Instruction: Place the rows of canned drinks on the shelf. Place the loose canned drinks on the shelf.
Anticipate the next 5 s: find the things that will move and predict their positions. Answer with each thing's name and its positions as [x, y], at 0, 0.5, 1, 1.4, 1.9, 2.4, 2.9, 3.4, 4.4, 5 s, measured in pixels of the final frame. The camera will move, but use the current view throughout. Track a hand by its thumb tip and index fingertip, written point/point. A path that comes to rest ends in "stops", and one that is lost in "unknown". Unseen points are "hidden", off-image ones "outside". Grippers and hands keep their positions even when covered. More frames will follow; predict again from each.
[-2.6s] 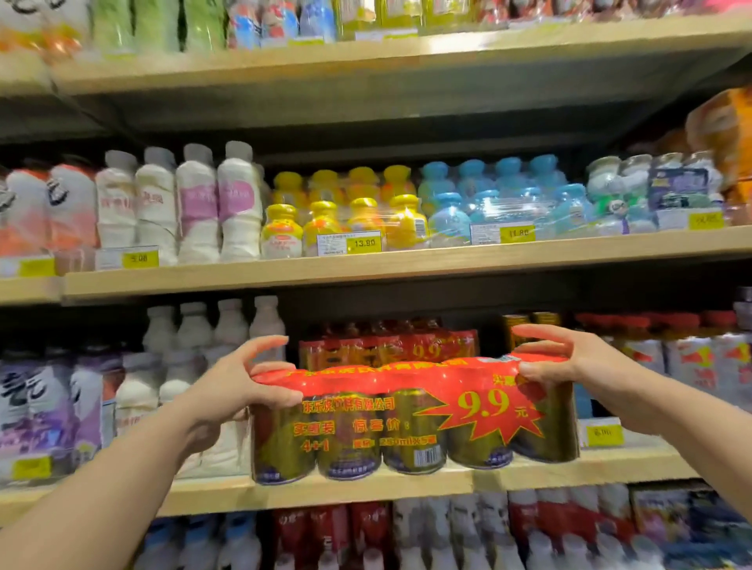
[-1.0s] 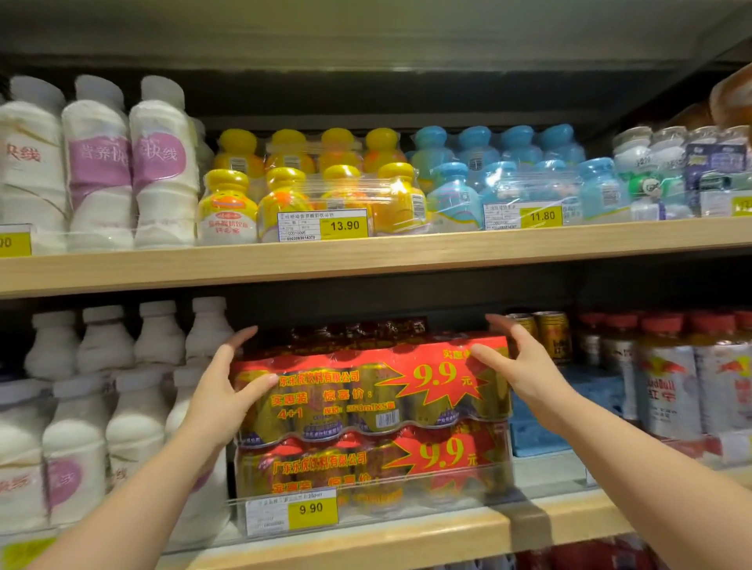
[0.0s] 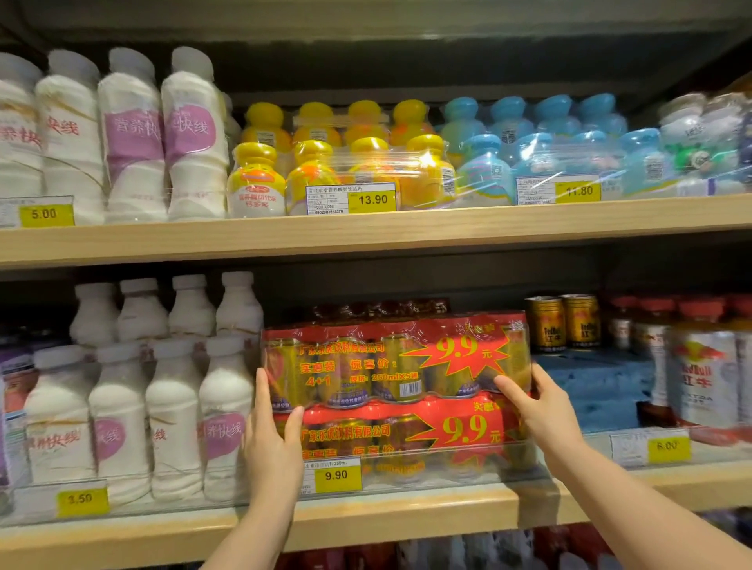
left hand: [301, 400]/[259, 360] [309, 419]/[262, 376] [350, 462]/[343, 413] outside/[452, 548] outside unknown
right hand: [491, 373]/[506, 366] [500, 387]/[529, 360] [534, 450]/[521, 421] outside/[659, 569] outside unknown

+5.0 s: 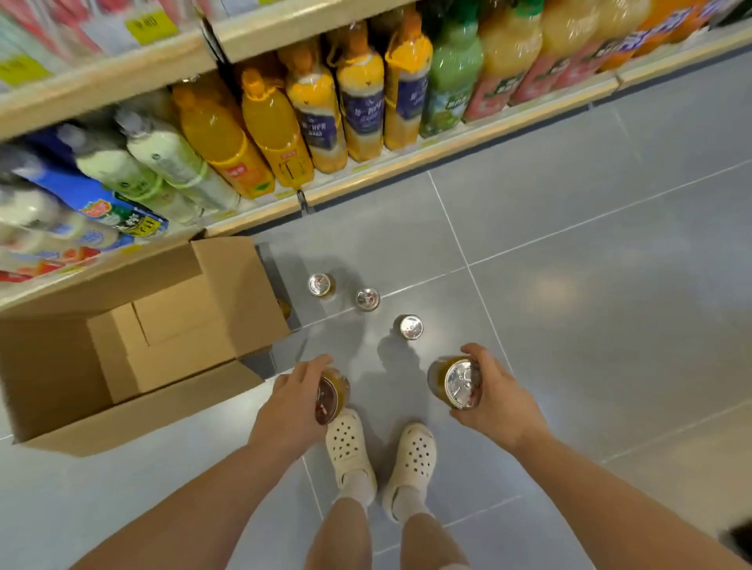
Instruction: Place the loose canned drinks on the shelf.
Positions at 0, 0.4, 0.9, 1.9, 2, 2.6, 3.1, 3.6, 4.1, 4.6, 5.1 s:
gold Red Bull can: [330, 396] outside hidden hidden hidden hidden hidden hidden hidden hidden hidden
gold Red Bull can: [456, 382] [552, 541] hidden hidden hidden hidden hidden hidden hidden hidden hidden
left hand: [332, 421]/[331, 354] outside/[149, 542] unknown
right hand: [449, 407]/[457, 346] outside/[519, 432] unknown

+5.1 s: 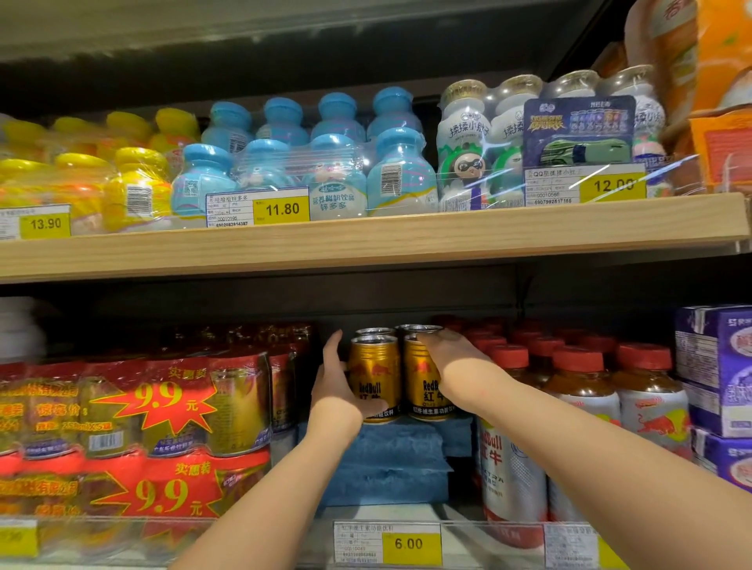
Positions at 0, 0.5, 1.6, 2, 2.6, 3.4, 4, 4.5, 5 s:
left hand: [388, 404]/[340, 332] [386, 437]/[358, 347] unknown
right hand: [447, 374]/[413, 324] [438, 412]/[423, 351] unknown

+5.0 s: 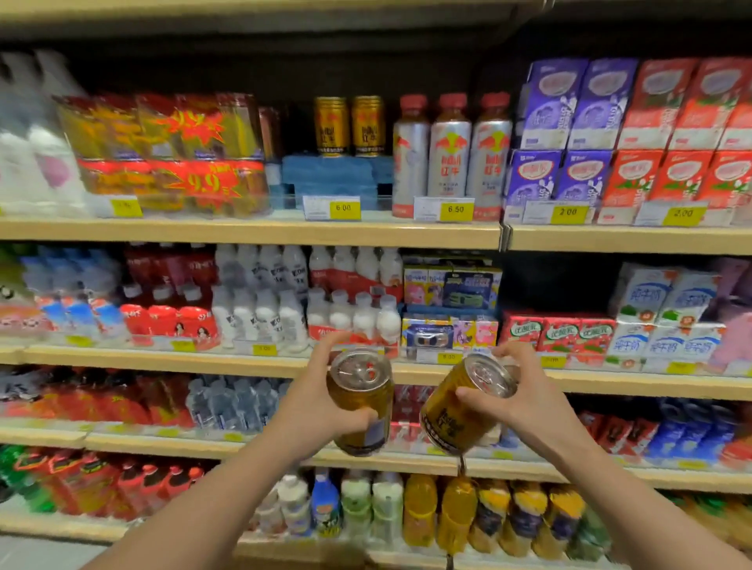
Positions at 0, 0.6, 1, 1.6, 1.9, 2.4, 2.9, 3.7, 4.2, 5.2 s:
gold Red Bull can: [361, 400] [170, 224] [217, 185] [260, 142] [274, 146] [278, 136] [283, 141] [296, 157] [318, 171] [320, 183]
gold Red Bull can: [468, 402] [298, 219] [330, 165] [353, 127] [357, 150] [355, 166] [364, 180] stops
left hand: [380, 404]/[359, 328] [171, 222]/[165, 157] [229, 182]/[209, 120] [270, 142]/[252, 87] [283, 148]/[268, 99] [290, 136]/[270, 86] [293, 139]/[275, 91] [303, 154]/[291, 113] [324, 166]/[313, 134] [320, 189]/[317, 155]
right hand: [453, 386]/[484, 347] [277, 193]/[332, 172] [322, 146]/[346, 116] [338, 128]/[357, 88] [343, 148]/[360, 114] [335, 160]/[354, 133] [343, 166]/[368, 139] [355, 167]/[357, 138] [358, 173]/[359, 142] [362, 178]/[355, 145]

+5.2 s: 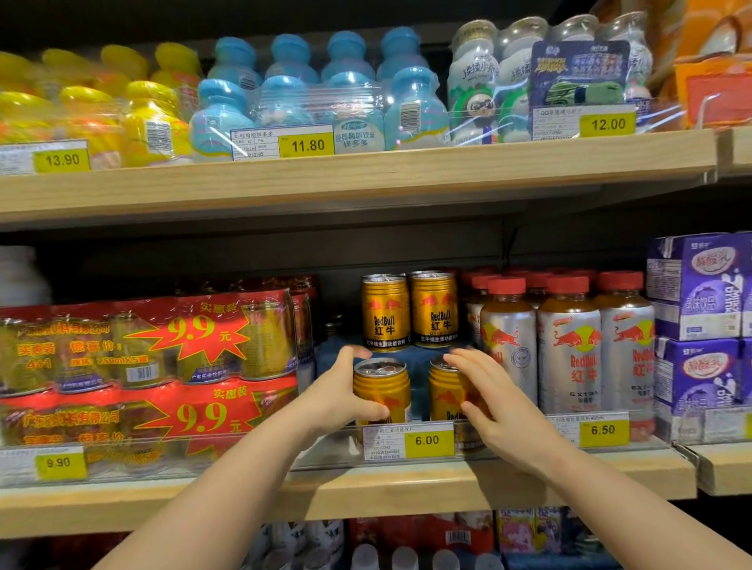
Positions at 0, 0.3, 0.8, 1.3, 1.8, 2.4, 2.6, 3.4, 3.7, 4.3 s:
gold Red Bull can: [382, 397] [393, 395] [398, 392] [396, 392] [396, 392] hidden hidden hidden hidden hidden
left hand: [389, 413]/[375, 356] [412, 408]/[374, 349] [415, 402]/[373, 343] [362, 525]/[342, 428] outside unknown
right hand: [454, 393]/[435, 344] [454, 390]/[434, 344] [456, 394]/[442, 334] [501, 550]/[488, 452] unknown

